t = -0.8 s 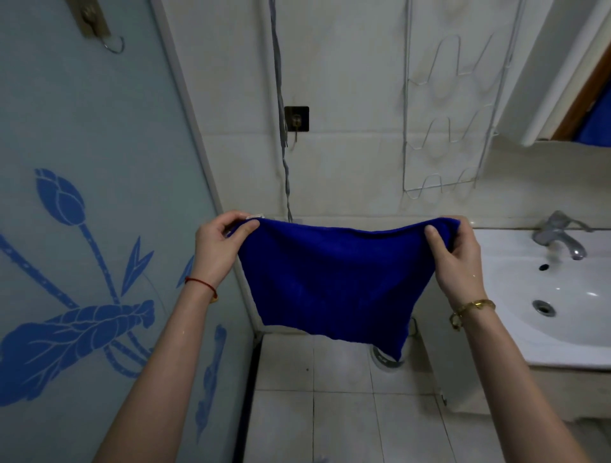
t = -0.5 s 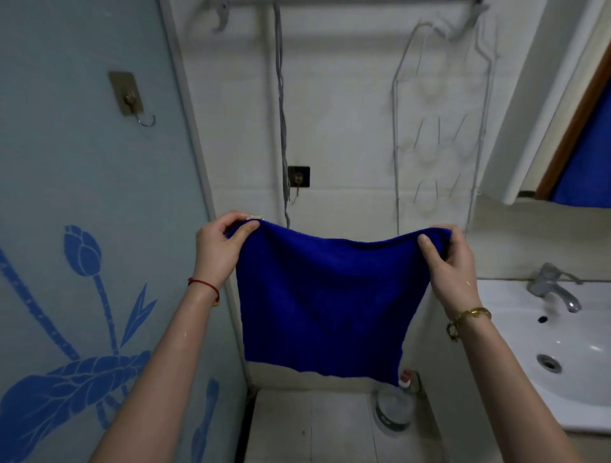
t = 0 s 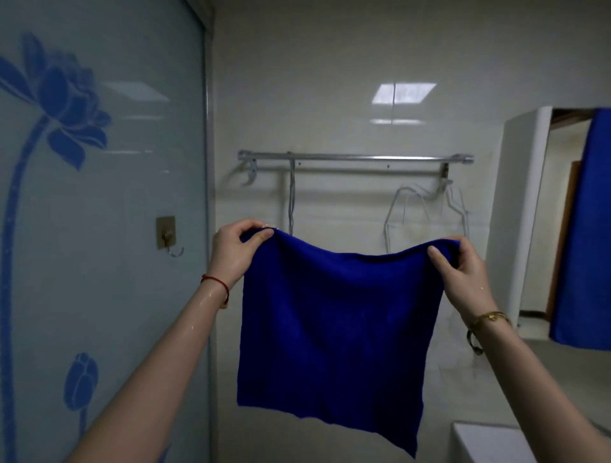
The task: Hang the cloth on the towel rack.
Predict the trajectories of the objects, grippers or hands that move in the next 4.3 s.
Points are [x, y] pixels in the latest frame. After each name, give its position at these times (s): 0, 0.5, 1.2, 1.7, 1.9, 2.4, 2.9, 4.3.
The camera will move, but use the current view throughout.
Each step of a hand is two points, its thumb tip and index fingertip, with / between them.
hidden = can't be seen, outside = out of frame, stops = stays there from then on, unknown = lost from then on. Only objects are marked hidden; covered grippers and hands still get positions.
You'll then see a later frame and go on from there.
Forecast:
dark blue cloth: [339, 336] [345, 246] [346, 117] [361, 97] [355, 104] [358, 106] [359, 131] [350, 174]
left hand: [269, 230]/[271, 229] [281, 129]/[277, 130] [297, 28]/[290, 25] [308, 17]/[301, 13] [307, 29]/[301, 26] [305, 22]/[297, 18] [307, 45]/[300, 42] [291, 211]/[291, 206]
right hand: [430, 245]/[433, 246] [432, 135]/[437, 137] [413, 28]/[423, 27] [414, 11]/[425, 8] [412, 25]/[423, 22] [421, 25]/[432, 22] [429, 44]/[438, 42] [411, 216]/[410, 205]

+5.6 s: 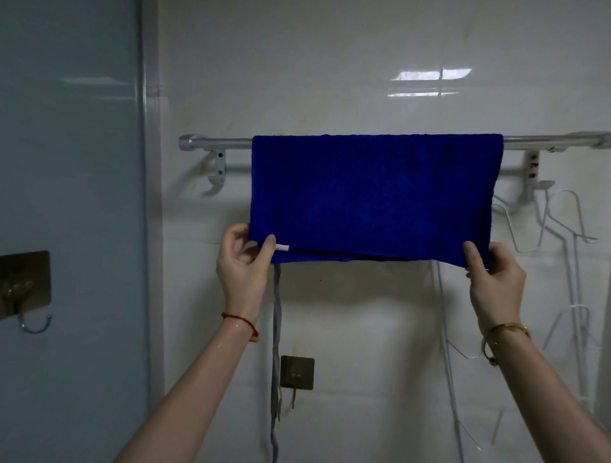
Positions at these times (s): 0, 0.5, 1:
left hand: [270, 237]/[256, 227] [263, 239]/[256, 240] [270, 249]/[257, 242]
right hand: [469, 241]/[466, 251] [480, 244]/[478, 255] [484, 246]/[480, 260]

